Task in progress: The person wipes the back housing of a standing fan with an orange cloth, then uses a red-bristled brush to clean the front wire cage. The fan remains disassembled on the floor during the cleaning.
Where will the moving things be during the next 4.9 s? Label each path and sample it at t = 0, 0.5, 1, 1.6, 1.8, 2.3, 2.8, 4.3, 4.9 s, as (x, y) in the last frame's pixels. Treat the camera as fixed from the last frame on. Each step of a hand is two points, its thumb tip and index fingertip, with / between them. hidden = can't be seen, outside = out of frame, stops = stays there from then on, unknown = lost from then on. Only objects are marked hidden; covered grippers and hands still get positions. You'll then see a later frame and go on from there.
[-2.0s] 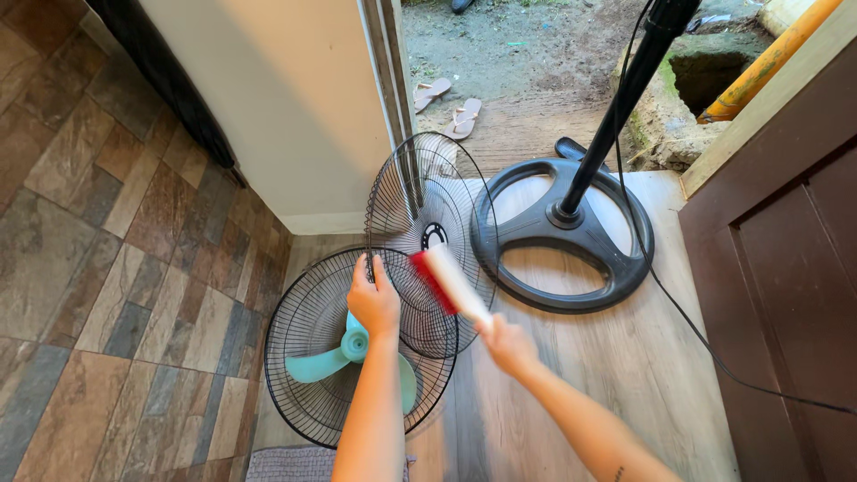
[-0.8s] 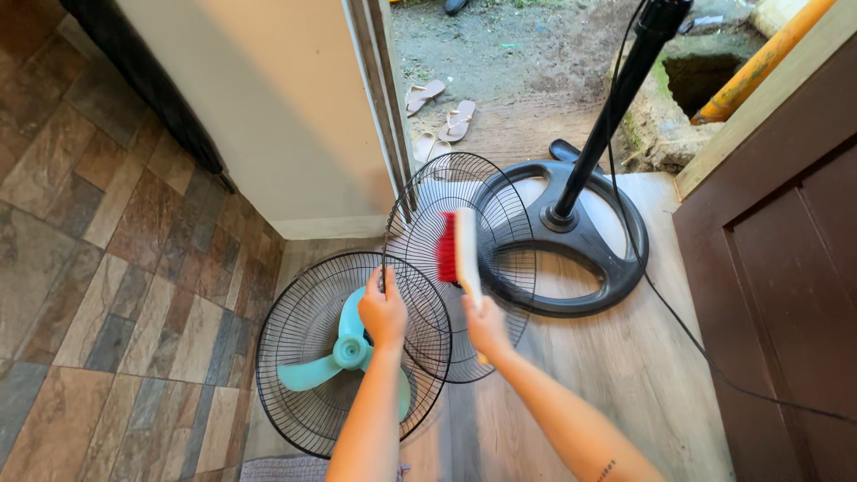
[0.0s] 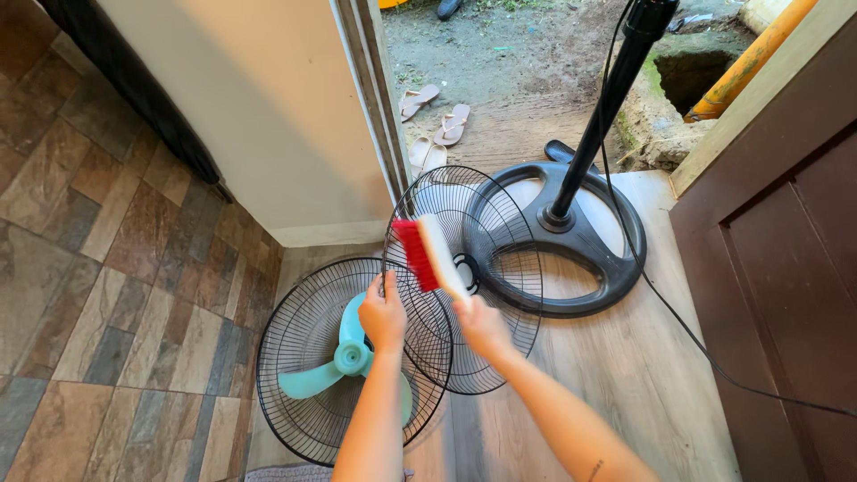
black wire front fan cage: (463, 278) (472, 283) (487, 318) (453, 269) (460, 265) (473, 275) (483, 285) (482, 297) (460, 255)
red-bristled white brush: (434, 262) (441, 288) (530, 256) (415, 290) (462, 275) (488, 263) (503, 267) (497, 250) (446, 260)
left hand: (393, 273)/(385, 277) (397, 270)/(385, 275) (418, 277)/(412, 282) (383, 265)/(374, 267) (391, 271)/(379, 272) (398, 274)/(389, 276) (408, 282)/(398, 277) (410, 289)/(407, 286) (419, 287)/(398, 262)
right hand: (459, 306)/(471, 313) (468, 333)/(486, 332) (532, 276)/(539, 294) (444, 334)/(457, 337) (488, 307)/(501, 315) (487, 293)/(494, 306) (509, 293)/(513, 311) (515, 285)/(521, 296) (462, 297)/(465, 313)

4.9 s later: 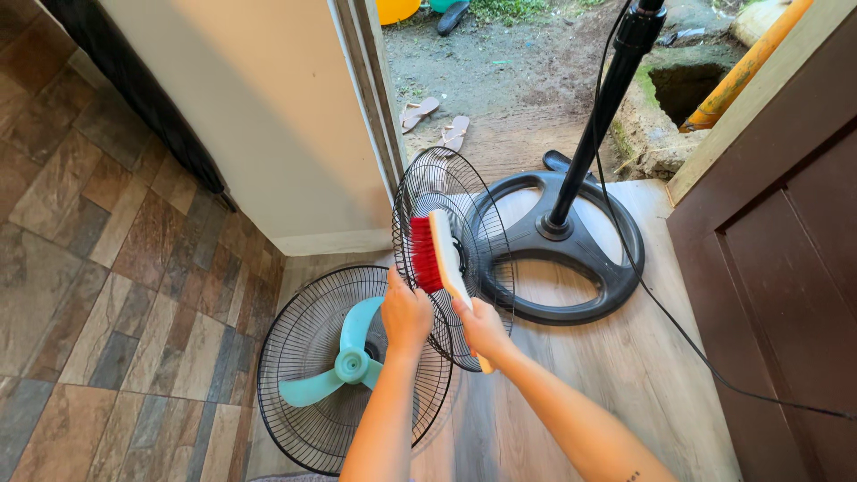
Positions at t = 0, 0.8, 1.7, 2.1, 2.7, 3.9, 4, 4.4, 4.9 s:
black wire front fan cage: (454, 258) (468, 267) (477, 269) (474, 265) (475, 266) (477, 309) (478, 309) (462, 291) (468, 295)
red-bristled white brush: (441, 264) (476, 259) (465, 258) (478, 265) (486, 273) (503, 283) (492, 271) (496, 296) (492, 295)
left hand: (414, 289)/(393, 265) (413, 292)/(389, 261) (435, 294)/(409, 255) (425, 293)/(402, 254) (420, 290)/(401, 251) (410, 294)/(422, 249) (409, 296)/(422, 250) (391, 288)/(397, 244) (395, 292)/(403, 250)
right hand: (456, 300)/(460, 316) (485, 295)/(484, 316) (465, 291)/(467, 309) (488, 297)/(492, 317) (498, 305)/(505, 317) (522, 320)/(533, 321) (516, 310)/(528, 312) (520, 332)/(532, 329) (514, 330)/(527, 326)

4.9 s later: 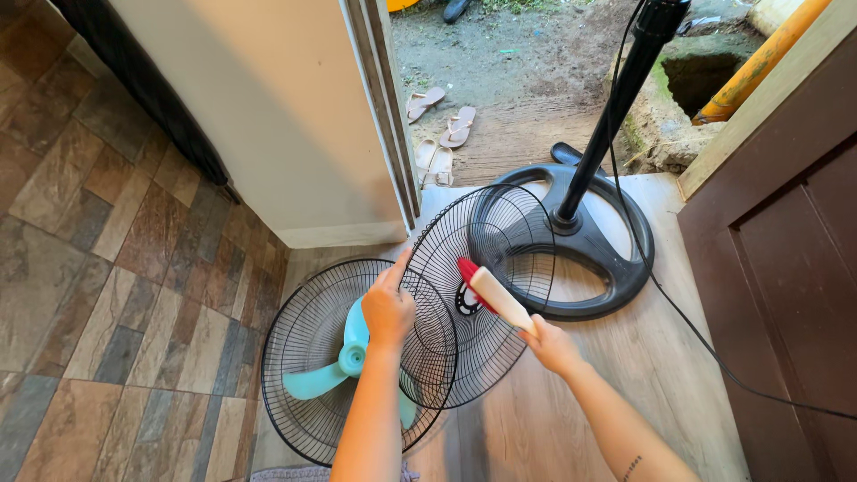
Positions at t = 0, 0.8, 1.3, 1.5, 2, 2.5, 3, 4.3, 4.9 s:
black wire front fan cage: (474, 297) (482, 304) (474, 306) (471, 309) (472, 313) (475, 312) (477, 311) (491, 306) (475, 312)
red-bristled white brush: (497, 296) (456, 299) (468, 274) (478, 292) (474, 288) (467, 281) (477, 250) (459, 266) (523, 272)
left hand: (399, 293)/(408, 251) (405, 294)/(418, 254) (399, 293)/(410, 254) (399, 296)/(409, 256) (398, 297)/(410, 257) (402, 296)/(414, 256) (400, 295)/(405, 256) (413, 303)/(414, 263) (401, 309)/(404, 268)
right hand: (519, 331)/(532, 327) (493, 324)/(501, 316) (500, 307)/(510, 303) (508, 321)/(520, 320) (504, 320)/(515, 316) (504, 317)/(515, 314) (507, 291)/(511, 297) (471, 311)/(469, 315) (519, 287)/(524, 303)

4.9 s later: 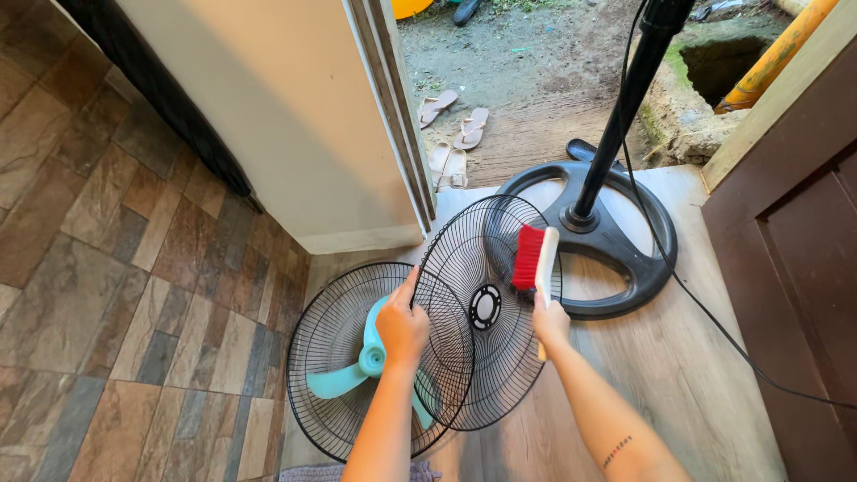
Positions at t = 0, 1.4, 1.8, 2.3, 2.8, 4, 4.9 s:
black wire front fan cage: (486, 311) (473, 272) (472, 273) (471, 276) (469, 276) (476, 280) (472, 286)
red-bristled white brush: (538, 270) (472, 245) (515, 266) (519, 271) (513, 269) (478, 277) (493, 258)
left hand: (413, 309)/(414, 268) (399, 291)/(399, 251) stops
right hand: (534, 286)/(540, 302) (487, 290)/(498, 300) (518, 286)/(522, 304) (522, 292)/(525, 312) (521, 293)/(528, 309) (501, 313)/(512, 318) (500, 292)/(510, 302)

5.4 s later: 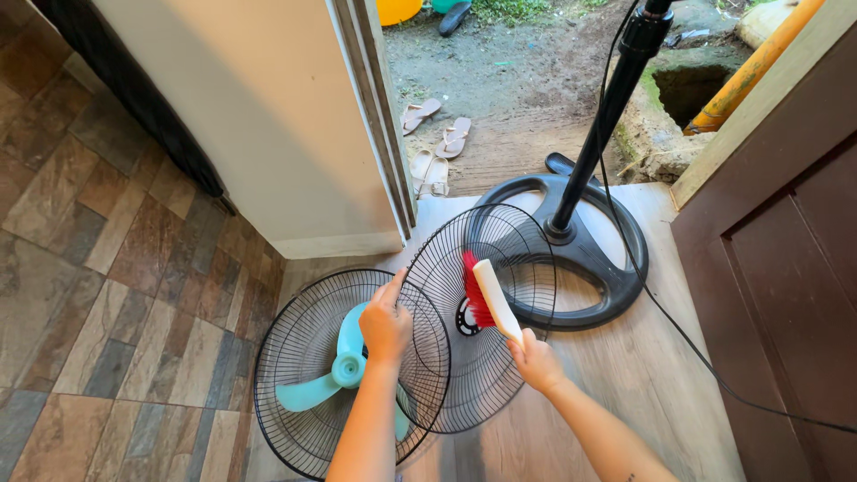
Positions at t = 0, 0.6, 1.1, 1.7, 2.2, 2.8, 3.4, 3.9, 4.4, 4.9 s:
black wire front fan cage: (474, 319) (471, 329) (485, 316) (504, 315) (502, 324) (481, 316) (481, 277) (487, 297) (484, 298) (496, 310)
red-bristled white brush: (491, 299) (477, 304) (473, 331) (520, 298) (525, 310) (533, 336) (455, 282) (545, 278) (437, 290) (536, 238)
left hand: (395, 306)/(403, 268) (388, 305)/(401, 268) (409, 301)/(425, 264) (431, 295)/(455, 262) (432, 302)/(456, 270) (405, 302)/(424, 262) (415, 300)/(417, 252) (419, 314)/(429, 264) (410, 310)/(413, 263) (429, 315)/(439, 267)
right hand: (511, 343)/(520, 341) (514, 335)/(531, 329) (509, 348)/(524, 330) (564, 307)/(571, 301) (576, 313)/(579, 307) (572, 340)/(573, 325) (470, 321)/(473, 341) (538, 292)/(534, 319) (450, 322)/(453, 341) (536, 253)/(523, 276)

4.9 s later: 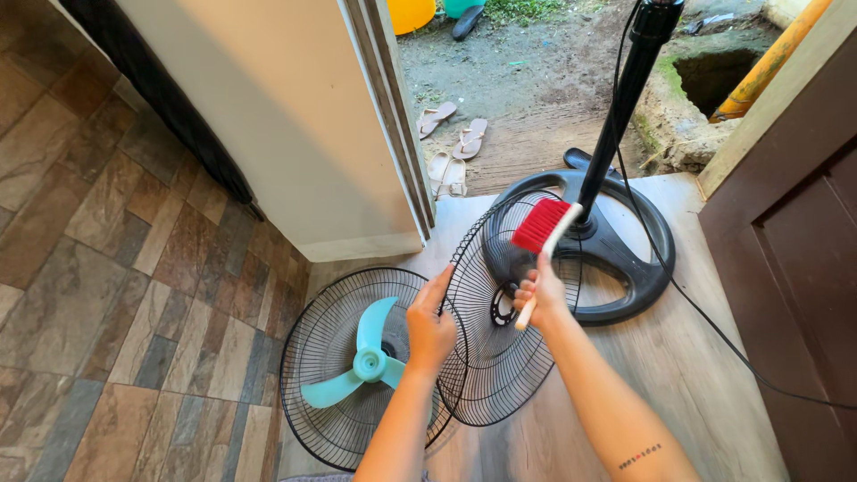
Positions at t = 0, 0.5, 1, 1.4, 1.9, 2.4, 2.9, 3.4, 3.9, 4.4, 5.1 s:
black wire front fan cage: (506, 308) (463, 278) (468, 330) (468, 331) (481, 318) (478, 311) (473, 305) (467, 308) (472, 304) stops
red-bristled white brush: (548, 238) (430, 304) (441, 364) (455, 306) (504, 270) (512, 270) (483, 267) (457, 280) (453, 302) (452, 300) (472, 261)
left hand: (441, 313)/(449, 266) (395, 276)/(385, 260) (394, 305)/(396, 302) (408, 283)/(403, 271) (425, 288)/(417, 270) (418, 287)/(407, 271) (415, 284)/(404, 271) (409, 284)/(398, 271) (407, 283)/(397, 270) (407, 282)/(396, 268) (414, 286)/(405, 268)
right hand: (548, 253)/(536, 276) (453, 348)/(456, 360) (483, 382)/(482, 376) (489, 335)/(498, 333) (511, 297)/(514, 321) (519, 286)/(524, 312) (499, 296)/(514, 306) (486, 315)/(500, 321) (482, 337)/(501, 339) (480, 336)/(498, 336) (491, 303)/(511, 310)

